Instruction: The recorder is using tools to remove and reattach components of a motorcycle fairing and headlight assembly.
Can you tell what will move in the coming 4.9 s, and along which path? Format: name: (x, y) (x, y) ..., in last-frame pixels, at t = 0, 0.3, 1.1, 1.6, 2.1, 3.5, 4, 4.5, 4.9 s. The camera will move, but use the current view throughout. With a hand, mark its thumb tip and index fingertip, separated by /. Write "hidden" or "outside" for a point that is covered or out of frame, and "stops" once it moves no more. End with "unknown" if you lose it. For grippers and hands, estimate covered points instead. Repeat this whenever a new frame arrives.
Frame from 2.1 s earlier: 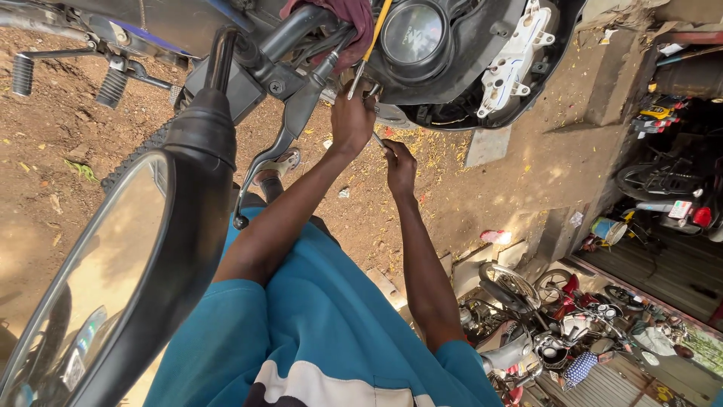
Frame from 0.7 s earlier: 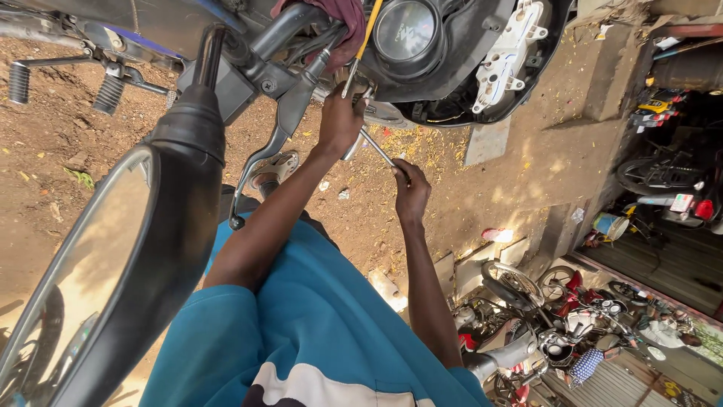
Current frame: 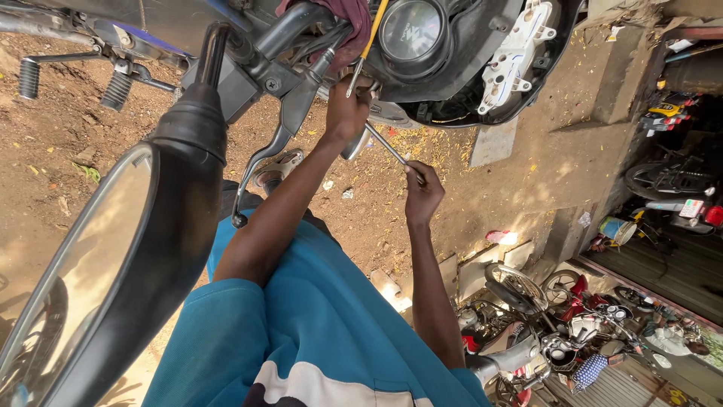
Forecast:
metal T-handle socket wrench: (386, 145) (357, 118) (378, 142) (382, 145) (344, 124) (375, 135) (371, 134) (355, 143) (376, 140)
left hand: (369, 93)/(372, 85) (371, 91)/(374, 87) (369, 95)/(366, 85) (371, 94)/(370, 89) (366, 93)/(371, 92) (361, 105)/(369, 87) (361, 97)/(369, 93) (331, 112)/(336, 91) (362, 110)/(365, 92)
right hand: (405, 167)/(407, 160) (347, 129)/(353, 117) (396, 162)/(396, 158) (402, 166)/(403, 163) (328, 140)/(332, 130) (394, 156)/(391, 151) (385, 153)/(389, 143) (385, 176)/(387, 166) (401, 167)/(399, 160)

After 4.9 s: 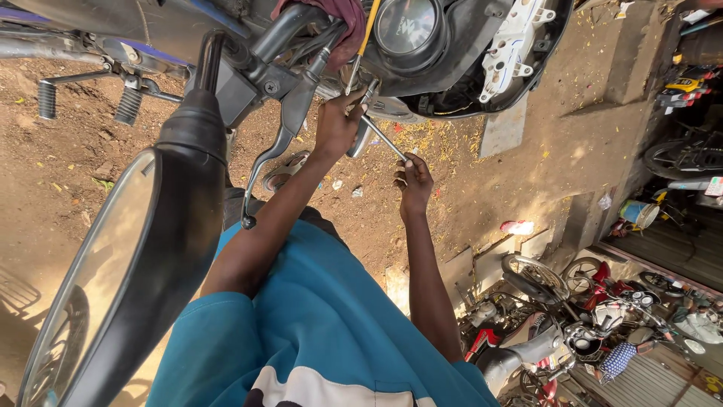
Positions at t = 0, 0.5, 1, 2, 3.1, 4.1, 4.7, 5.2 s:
metal T-handle socket wrench: (382, 136) (378, 135) (380, 137) (362, 139) (382, 136) (372, 144) (380, 136) (376, 133)
left hand: (366, 107)/(369, 88) (365, 103)/(369, 88) (365, 109)/(367, 94) (327, 115)/(330, 109) (368, 106)/(374, 93) (341, 114)/(348, 105) (362, 111)/(364, 98) (366, 113)/(365, 106)
right hand: (409, 161)/(406, 155) (393, 151)/(389, 146) (400, 159)/(397, 154) (401, 166)/(401, 157) (400, 157)/(397, 150) (409, 178)/(411, 170) (401, 158)/(398, 153) (386, 149)/(382, 145)

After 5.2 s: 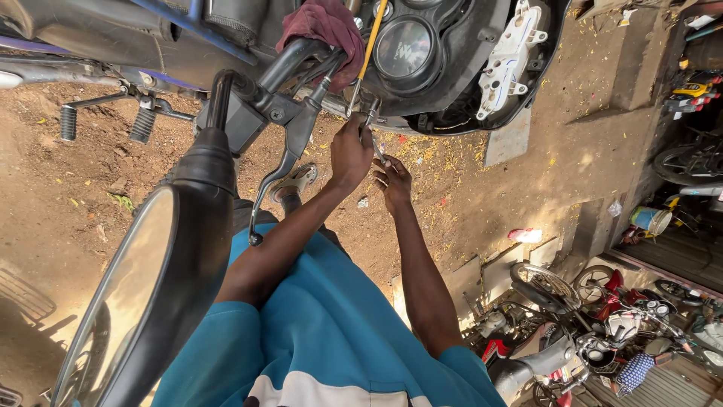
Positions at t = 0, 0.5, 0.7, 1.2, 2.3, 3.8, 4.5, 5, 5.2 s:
metal T-handle socket wrench: (376, 146) (381, 152) (387, 152) (354, 148) (380, 149) (404, 205) (392, 194) (383, 149) (383, 148)
left hand: (365, 128)/(364, 121) (361, 121)/(361, 117) (360, 119)/(361, 118) (340, 119)/(342, 124) (365, 124)/(363, 116) (382, 99)/(379, 97) (362, 110)/(356, 105) (368, 110)/(366, 99) (374, 106)/(372, 94)
right hand: (387, 161)/(384, 157) (414, 184)/(414, 178) (418, 184)/(421, 177) (367, 175)/(370, 168) (395, 163)/(393, 157) (442, 231)/(433, 224) (434, 217)/(427, 211) (420, 171)/(415, 169) (414, 168)/(409, 165)

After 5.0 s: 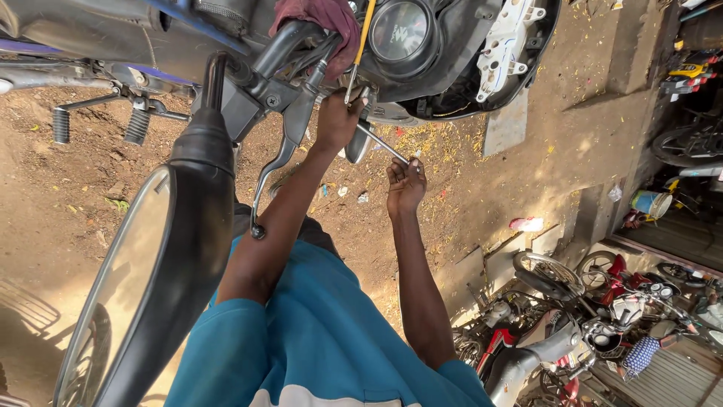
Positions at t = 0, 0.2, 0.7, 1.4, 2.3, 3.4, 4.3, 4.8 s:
metal T-handle socket wrench: (378, 140) (379, 139) (377, 137) (342, 116) (380, 135) (355, 134) (376, 130) (382, 139)
right hand: (417, 162)/(411, 160) (411, 159)/(406, 157) (403, 153)/(397, 151) (316, 126)/(325, 119) (411, 157)/(411, 152) (367, 148)/(376, 143) (392, 146)/(391, 139) (414, 168)/(415, 163)

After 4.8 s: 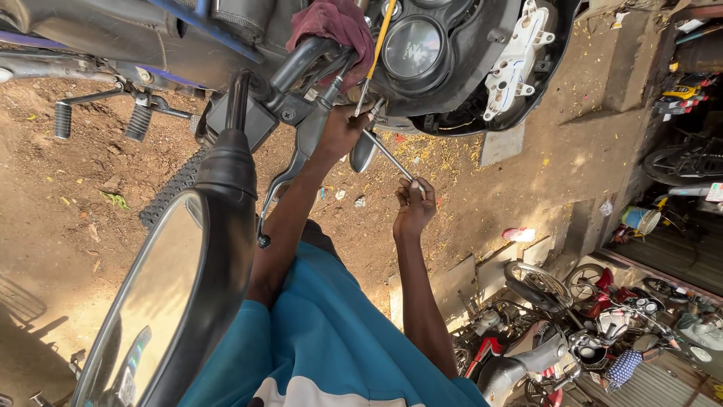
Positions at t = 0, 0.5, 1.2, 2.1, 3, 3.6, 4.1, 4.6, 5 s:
metal T-handle socket wrench: (386, 153) (354, 118) (390, 147) (382, 140) (388, 149) (384, 143) (397, 154) (338, 144) (357, 164)
left hand: (370, 117)/(375, 102) (352, 107)/(361, 106) (372, 120)/(374, 100) (367, 114)/(372, 107) (372, 120)/(375, 100) (372, 114)/(375, 95) (374, 119)/(377, 109) (332, 115)/(341, 111) (326, 131)/(329, 117)
right hand: (417, 183)/(418, 177) (337, 137)/(344, 122) (417, 171)/(420, 163) (397, 157)/(404, 147) (416, 177)/(416, 168) (400, 164)/(397, 158) (432, 186)/(435, 179) (339, 167)/(347, 156) (392, 192)/(389, 181)

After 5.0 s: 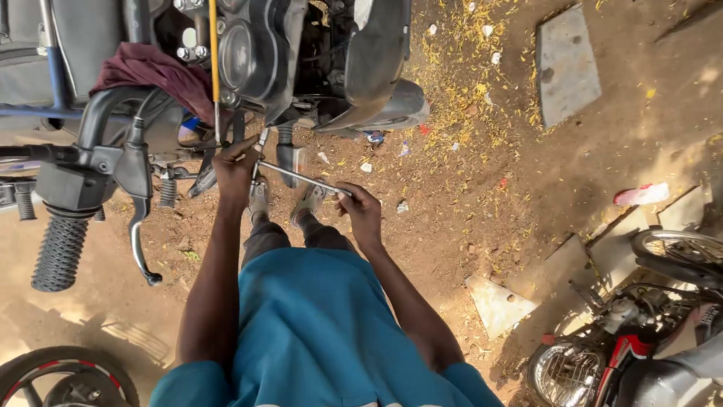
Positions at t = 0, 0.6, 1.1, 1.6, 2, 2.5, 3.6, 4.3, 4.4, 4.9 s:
metal T-handle socket wrench: (296, 175) (298, 154) (287, 154) (282, 156) (288, 154) (238, 147) (312, 192) (316, 178) (317, 167) (302, 135)
left hand: (258, 151)/(256, 137) (260, 131)/(262, 124) (248, 128)/(247, 109) (244, 130)/(242, 105) (254, 123)/(252, 104) (264, 120)/(269, 108) (266, 124)/(264, 100) (273, 120)/(267, 95) (275, 121)/(264, 92) (273, 107)/(272, 92)
right hand: (341, 195)/(338, 184) (341, 175)/(338, 166) (330, 173)/(327, 164) (325, 177)/(323, 167) (334, 179)/(332, 169) (214, 169)/(212, 153) (336, 208)/(336, 201) (335, 201)/(331, 201) (333, 194)/(329, 193) (312, 160)/(309, 148)

